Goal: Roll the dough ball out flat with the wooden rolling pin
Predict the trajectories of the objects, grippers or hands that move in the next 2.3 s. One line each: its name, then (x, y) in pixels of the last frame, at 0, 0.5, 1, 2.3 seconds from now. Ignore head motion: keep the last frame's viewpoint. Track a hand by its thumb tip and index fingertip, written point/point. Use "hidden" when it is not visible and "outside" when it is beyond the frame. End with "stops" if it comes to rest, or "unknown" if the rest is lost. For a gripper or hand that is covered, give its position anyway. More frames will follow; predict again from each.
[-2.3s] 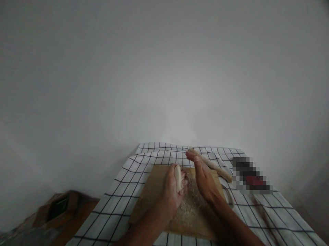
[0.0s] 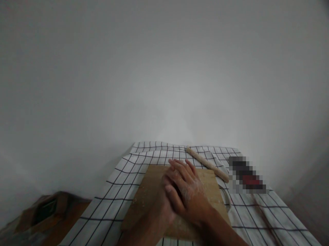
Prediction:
right hand: (169, 187)/(164, 173) (191, 170)/(183, 154) (179, 175)/(173, 166) (186, 165)/(175, 158)

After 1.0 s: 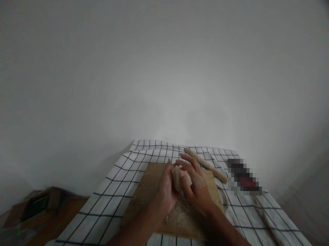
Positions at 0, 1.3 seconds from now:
right hand: (181, 174)/(175, 164) (188, 164)/(177, 157)

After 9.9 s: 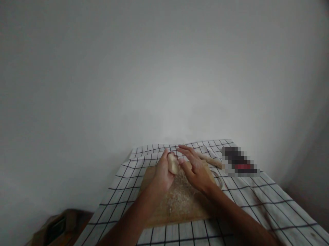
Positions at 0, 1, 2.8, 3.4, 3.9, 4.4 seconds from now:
pale dough ball: hidden (162, 170) (167, 170) stops
right hand: (181, 160)/(176, 153) (180, 181)/(180, 186) (184, 176)/(183, 181) (187, 176)/(186, 180) (187, 177)/(189, 186) (185, 175)/(180, 178)

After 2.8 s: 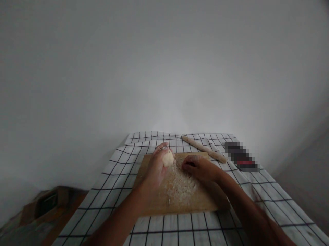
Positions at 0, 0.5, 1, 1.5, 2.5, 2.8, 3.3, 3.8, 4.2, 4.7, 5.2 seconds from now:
pale dough ball: (168, 159) (169, 160) (170, 160) (170, 161) (172, 164) stops
left hand: (170, 149)/(167, 144) (172, 151)/(169, 146) (170, 147)/(171, 146) (174, 147)/(171, 144) (177, 152)/(173, 146) (179, 153)/(174, 146) stops
right hand: (185, 167)/(183, 172) (188, 167)/(187, 171) (189, 168)/(191, 177) (189, 167)/(182, 169) (195, 178)/(193, 182) (195, 181)/(194, 185) (195, 181)/(195, 185) (189, 171)/(188, 177) (188, 173)/(187, 178) (189, 173)/(187, 180) (186, 184)/(184, 191)

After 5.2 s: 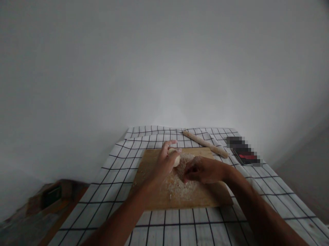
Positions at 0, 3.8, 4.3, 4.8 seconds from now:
left hand: (181, 149)/(177, 142) (175, 145)/(173, 142) unknown
right hand: (188, 179)/(186, 186) (197, 160)/(197, 164) (197, 164)/(196, 169) (185, 159)/(176, 154)

